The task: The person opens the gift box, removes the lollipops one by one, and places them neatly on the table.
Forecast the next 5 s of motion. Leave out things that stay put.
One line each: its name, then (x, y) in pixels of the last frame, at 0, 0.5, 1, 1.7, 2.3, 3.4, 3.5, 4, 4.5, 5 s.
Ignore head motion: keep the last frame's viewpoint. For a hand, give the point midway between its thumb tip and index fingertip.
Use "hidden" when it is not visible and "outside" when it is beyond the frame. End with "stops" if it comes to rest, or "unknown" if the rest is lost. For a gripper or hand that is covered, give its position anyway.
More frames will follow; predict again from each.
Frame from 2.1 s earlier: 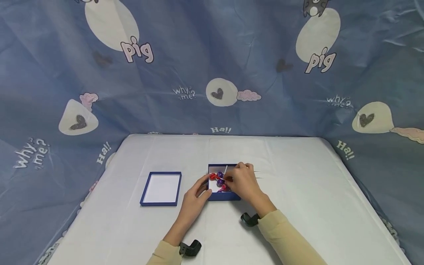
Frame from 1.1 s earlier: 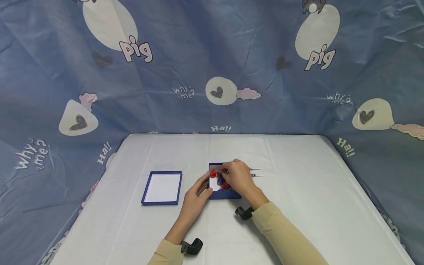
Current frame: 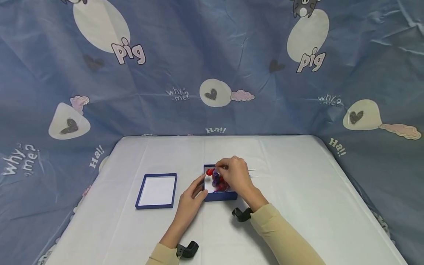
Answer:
red lollipop: (210, 172) (213, 169) (224, 165) (239, 167) (243, 175) (243, 184) stops
right hand: (213, 167) (216, 162) (229, 159) (245, 161) (249, 170) (251, 181) (251, 182) stops

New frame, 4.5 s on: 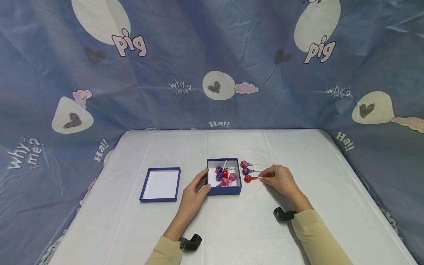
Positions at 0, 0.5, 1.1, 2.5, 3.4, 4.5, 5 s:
right hand: (256, 179) (259, 178) (257, 168) (223, 164) (221, 166) (223, 168) (227, 164)

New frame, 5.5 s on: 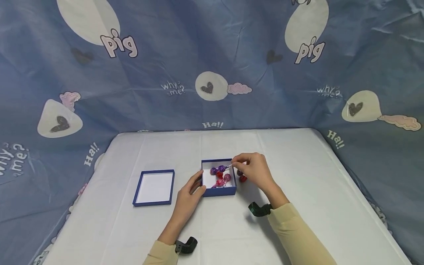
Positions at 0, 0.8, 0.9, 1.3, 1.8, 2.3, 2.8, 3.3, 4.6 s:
purple lollipop: (222, 169) (234, 167) (236, 168) (241, 171) (245, 179) (245, 183) (244, 186) stops
right hand: (228, 163) (241, 163) (243, 164) (248, 166) (252, 174) (252, 178) (251, 181) (253, 184) (254, 186)

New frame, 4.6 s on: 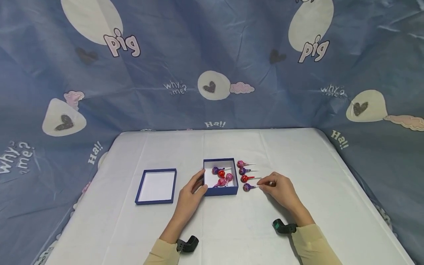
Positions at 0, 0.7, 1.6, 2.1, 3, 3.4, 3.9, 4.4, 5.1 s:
right hand: (256, 186) (256, 187) (255, 185) (254, 185) (254, 175) (246, 170) (235, 165) (226, 168) (217, 177)

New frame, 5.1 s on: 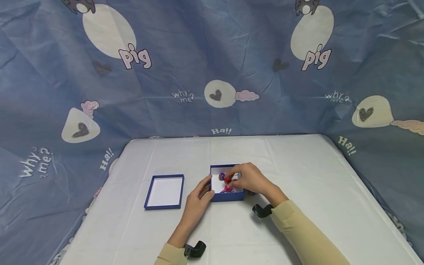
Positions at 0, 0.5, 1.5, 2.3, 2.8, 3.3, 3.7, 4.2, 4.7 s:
pink lollipop: (228, 188) (228, 188) (227, 187) (226, 179) (224, 172) (231, 166) (240, 163) (249, 167) (253, 172)
right hand: (223, 182) (224, 185) (223, 188) (220, 179) (218, 172) (225, 166) (234, 163) (243, 166) (247, 172)

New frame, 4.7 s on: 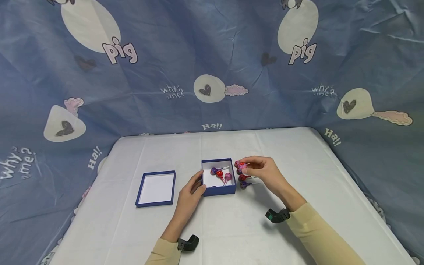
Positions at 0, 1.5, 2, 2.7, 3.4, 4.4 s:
pink lollipop: (242, 166) (246, 192) stops
right hand: (237, 166) (242, 193) (243, 195) (241, 195) (243, 195) (244, 187)

